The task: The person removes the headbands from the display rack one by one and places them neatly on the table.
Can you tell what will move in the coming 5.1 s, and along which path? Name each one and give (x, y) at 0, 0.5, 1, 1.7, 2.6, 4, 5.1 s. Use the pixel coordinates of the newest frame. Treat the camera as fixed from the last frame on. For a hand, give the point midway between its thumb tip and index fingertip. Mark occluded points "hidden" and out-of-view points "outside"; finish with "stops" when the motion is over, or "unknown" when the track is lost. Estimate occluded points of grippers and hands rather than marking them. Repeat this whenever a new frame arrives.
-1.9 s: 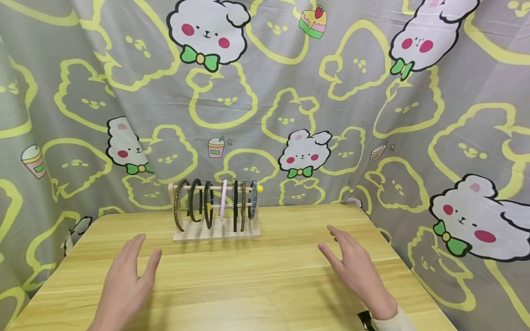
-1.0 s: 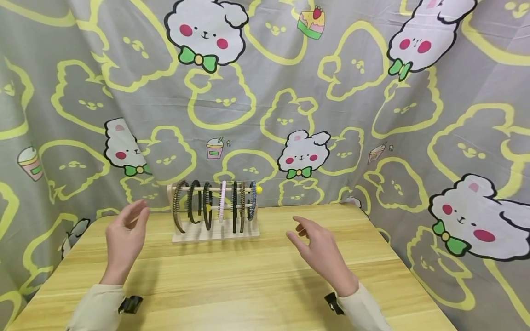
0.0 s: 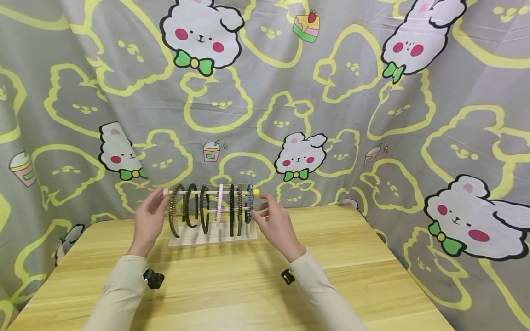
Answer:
blue-gray patterned headband: (249, 202) (249, 202) (248, 202) (249, 202) (250, 203) (260, 204) (269, 210)
left hand: (163, 193) (162, 194) (162, 204) (163, 213) stops
right hand: (254, 205) (248, 204) (248, 203) (248, 201) (253, 199) (270, 198) (287, 205)

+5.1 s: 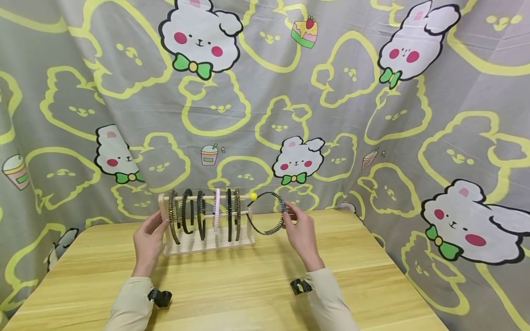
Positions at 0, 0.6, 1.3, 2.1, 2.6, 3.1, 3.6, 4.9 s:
blue-gray patterned headband: (267, 213) (277, 212) (287, 216) (281, 229) (279, 236) stops
right hand: (285, 208) (298, 208) (307, 210) (299, 224) (297, 228) (297, 231) (297, 232) (256, 202)

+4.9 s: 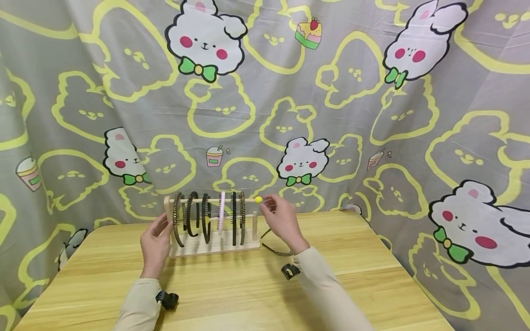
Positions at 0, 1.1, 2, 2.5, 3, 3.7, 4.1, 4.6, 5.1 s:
brown toothed headband: (243, 217) (242, 217) (246, 215) (253, 210) (260, 208) (269, 206) (277, 207) (295, 210) (315, 212)
right hand: (261, 203) (242, 205) (247, 199) (258, 196) (271, 196) (287, 198) (298, 199) (319, 206) (340, 211)

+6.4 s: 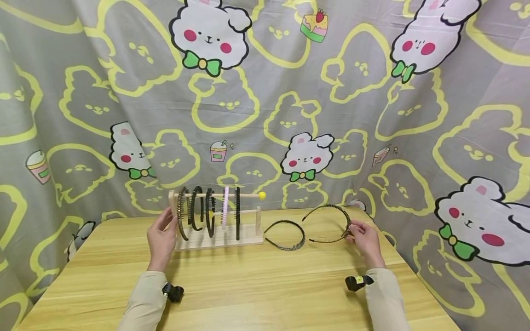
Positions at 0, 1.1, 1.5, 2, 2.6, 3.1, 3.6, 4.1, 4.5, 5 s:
brown toothed headband: (327, 223) (324, 230) (321, 231) stops
right hand: (353, 226) (348, 233) (346, 235) (344, 238) (342, 239) (341, 239) (334, 227) (312, 220) (291, 222) (264, 211)

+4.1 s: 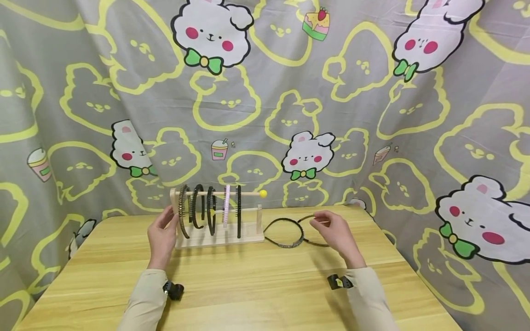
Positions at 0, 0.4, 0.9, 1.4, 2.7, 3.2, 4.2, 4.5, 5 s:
black toothed headband: (239, 211) (239, 211) (239, 211) (239, 211) (241, 209) (248, 207) (262, 204) (268, 205) (279, 204)
right hand: (313, 219) (292, 220) (265, 209) (243, 204) (241, 203) (251, 202) (277, 202) (283, 203) (297, 204)

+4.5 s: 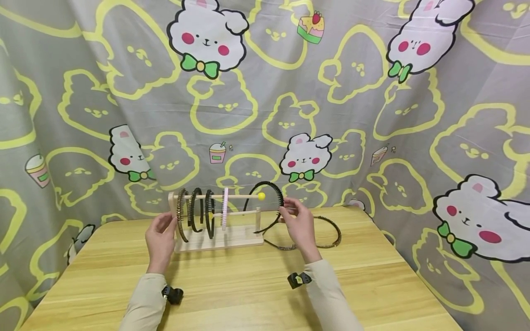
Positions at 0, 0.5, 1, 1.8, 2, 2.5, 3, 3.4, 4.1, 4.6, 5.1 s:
black toothed headband: (266, 207) (277, 206) (288, 202) (330, 197) (338, 198) (361, 207) (368, 218) (367, 225) (364, 229) (360, 230) (357, 230)
right hand: (281, 204) (295, 205) (309, 203) (352, 203) (361, 205) (384, 217) (392, 230) (390, 236) (386, 239) (383, 241) (381, 241)

